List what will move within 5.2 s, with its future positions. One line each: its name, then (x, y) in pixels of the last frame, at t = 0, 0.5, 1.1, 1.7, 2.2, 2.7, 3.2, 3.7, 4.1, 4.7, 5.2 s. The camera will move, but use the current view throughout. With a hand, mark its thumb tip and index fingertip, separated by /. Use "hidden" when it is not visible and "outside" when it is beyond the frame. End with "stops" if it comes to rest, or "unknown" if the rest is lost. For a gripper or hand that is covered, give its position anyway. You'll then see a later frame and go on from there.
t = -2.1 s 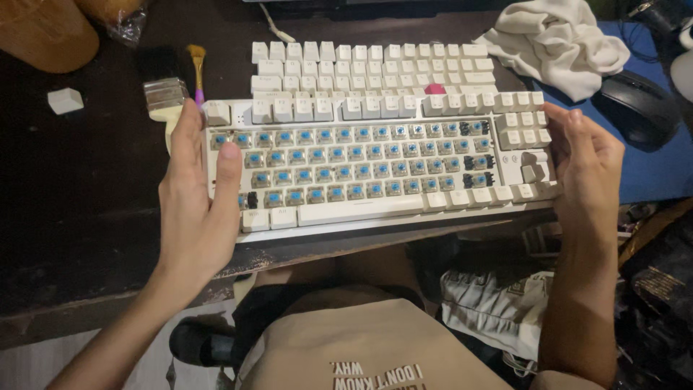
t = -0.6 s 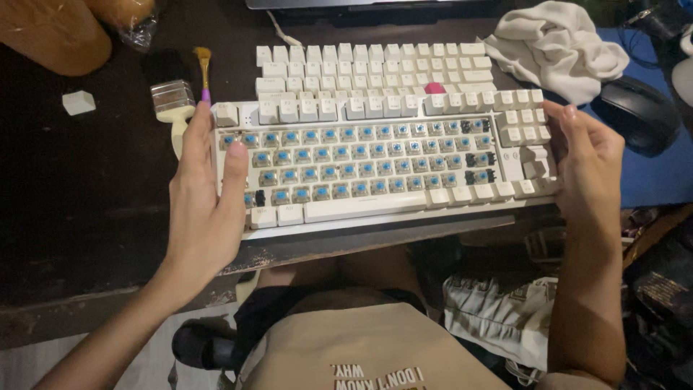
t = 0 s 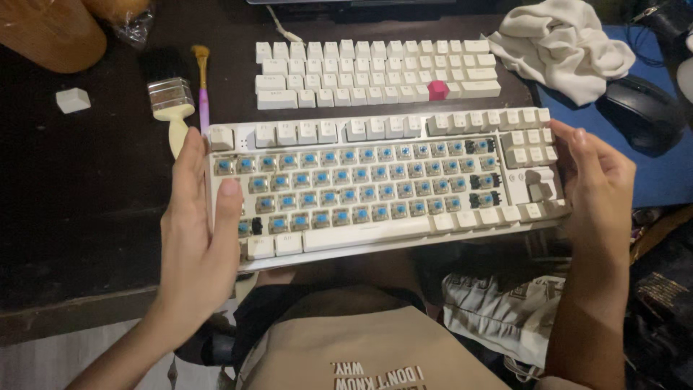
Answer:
white mechanical keyboard with blue switches: (388, 187) (387, 184) (381, 183) (381, 183) (381, 183) (383, 179) (384, 181) (379, 176) (385, 179) (395, 186) (394, 184)
white keycap: (73, 100) (73, 100) (167, 88) (280, 117) (266, 110) stops
white keycap: (260, 247) (260, 247) (260, 247) (260, 247) (260, 247) (252, 247) (320, 101) (294, 106) (286, 109) stops
white keycap: (288, 244) (288, 244) (288, 244) (288, 244) (288, 244) (288, 244) (288, 244) (288, 244) (288, 244) (292, 248) (322, 134)
left hand: (232, 183)/(192, 136) (183, 154)/(165, 114) (177, 103)/(163, 91) (279, 118)/(273, 112) (231, 111)/(232, 101) (194, 155)/(180, 106) (197, 155)/(186, 106) (204, 155)/(189, 108) (200, 157)/(184, 109) (211, 149)/(209, 110) (219, 147)/(220, 114)
right hand: (576, 131)/(550, 126) (568, 133)/(552, 123) (560, 148)/(554, 133) (524, 137)/(528, 115) (306, 271)/(297, 224) (258, 263)/(255, 239) (318, 110)/(322, 96) (300, 111)/(300, 102) (297, 144)/(300, 135) (294, 266)/(295, 240) (320, 151)/(321, 138)

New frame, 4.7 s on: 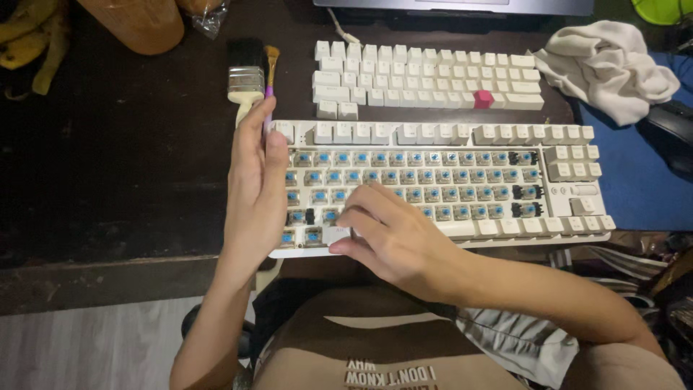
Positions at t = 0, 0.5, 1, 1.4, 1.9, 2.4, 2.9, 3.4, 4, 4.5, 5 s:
white keycap: (338, 235) (379, 129) (380, 96) (362, 104) (354, 106) (359, 102) stops
white spacebar keycap: (407, 225) (407, 225) (407, 225) (407, 225) (407, 225) (406, 225) (412, 228) (415, 218) (455, 81) (432, 101) (418, 101)
left hand: (274, 135)/(271, 100) (280, 133)/(279, 104) (288, 142)/(300, 124) (284, 141)/(300, 126) (282, 141)/(300, 128) (310, 170)/(308, 144) (376, 249)/(366, 219) (379, 237)/(370, 210) (351, 125)/(345, 82) (333, 141)/(334, 116) (286, 85)/(281, 59)
right hand: (337, 253)/(342, 228) (375, 145)/(376, 133) (386, 103)/(387, 93) (369, 105)/(369, 97) (360, 103)/(368, 100) (429, 250)/(421, 221) (459, 245)/(461, 217) (462, 235)/(468, 211) (502, 97)/(500, 77) (468, 111)/(462, 93) (456, 114)/(455, 91)

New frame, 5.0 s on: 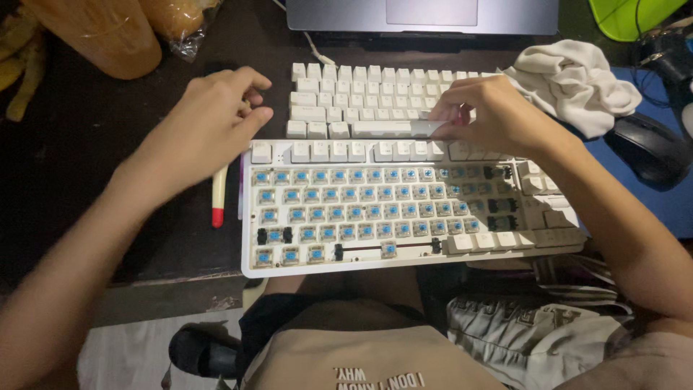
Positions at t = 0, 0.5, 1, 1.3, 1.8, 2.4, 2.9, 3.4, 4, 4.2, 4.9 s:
white keycap: (461, 244) (461, 244) (449, 238) (446, 240) (463, 252) (475, 123) (464, 128) stops
left hand: (268, 116)/(263, 88) (283, 129)/(271, 55) (345, 192)/(338, 147) (320, 174)/(297, 136) (294, 169)/(274, 141) (280, 163)/(280, 142) (279, 163)/(283, 146) (280, 165)/(287, 150) stops
right hand: (437, 139)/(435, 117) (463, 152)/(463, 138) (455, 256)/(448, 225) (456, 257)/(448, 231) (467, 262)/(464, 238) (482, 127)/(475, 113) (472, 131)/(470, 120) (504, 122)/(499, 110) (631, 153)/(660, 125) (629, 159)/(656, 135) (628, 167)/(643, 145)

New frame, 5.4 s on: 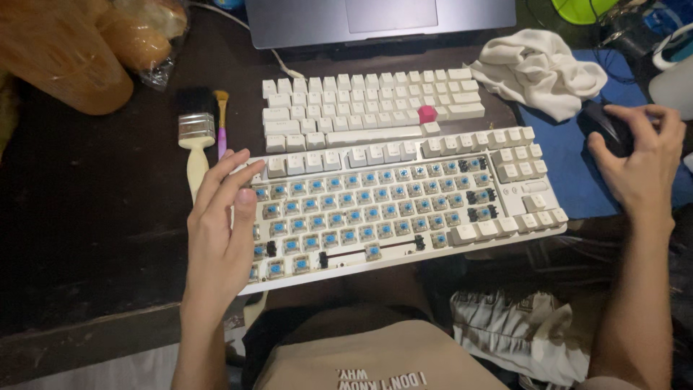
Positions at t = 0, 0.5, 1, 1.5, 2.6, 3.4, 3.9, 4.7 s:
black computer mouse: (607, 129) (608, 126) (607, 125) (606, 125) (604, 126) (613, 128) (619, 143) (607, 131)
left hand: (249, 185)/(261, 169) (251, 184)/(264, 167) (253, 186)/(265, 170) (252, 186)/(264, 170) (247, 187)/(261, 171) (329, 209)/(318, 165) (314, 197)/(312, 163) (312, 198)/(309, 169)
right hand: (601, 151)/(616, 127) (599, 151)/(618, 128) (597, 151)/(615, 128) (597, 149)/(613, 125) (599, 150)/(616, 129) (594, 140)/(624, 116) (497, 175)/(505, 155) (596, 146)/(615, 129)

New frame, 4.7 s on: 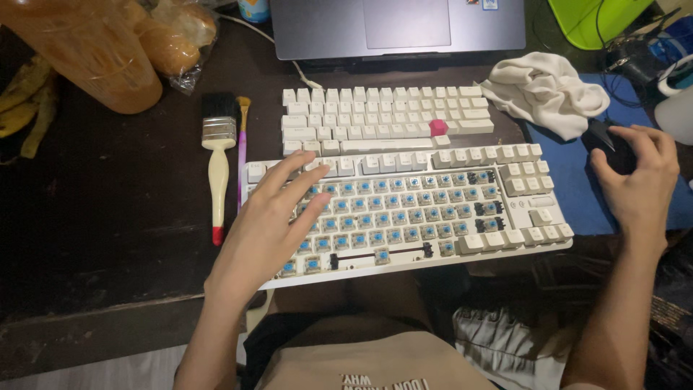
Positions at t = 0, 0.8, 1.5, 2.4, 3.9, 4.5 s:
left hand: (325, 200)/(324, 172) (325, 199)/(325, 173) (326, 197)/(325, 173) (321, 200)/(320, 174) (305, 194)/(311, 177) (303, 195)/(311, 178)
right hand: (600, 160)/(618, 144) (600, 162)/(617, 143) (600, 163)/(620, 141) (603, 164)/(620, 145) (615, 174)/(633, 150) (615, 174)/(636, 149)

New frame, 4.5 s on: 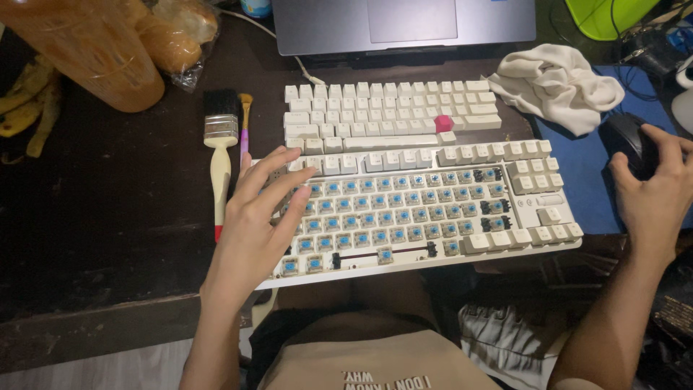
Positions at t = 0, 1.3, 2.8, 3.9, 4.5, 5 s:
white keycap: (478, 243) (471, 239) (485, 253) (460, 138) stops
white keycap: (499, 239) (499, 239) (499, 239) (499, 239) (485, 240) (508, 131)
black computer mouse: (631, 144) (607, 143) stops
left hand: (305, 194)/(314, 176) (311, 197)/(314, 172) (305, 196)/(297, 157) (300, 186)/(301, 164) (296, 186)/(300, 167) (297, 189)/(300, 169)
right hand: (626, 172)/(649, 147) (472, 262)/(465, 231) (507, 237)/(505, 220) (502, 175)/(504, 162) (494, 257)/(490, 237) (515, 140)/(519, 127)

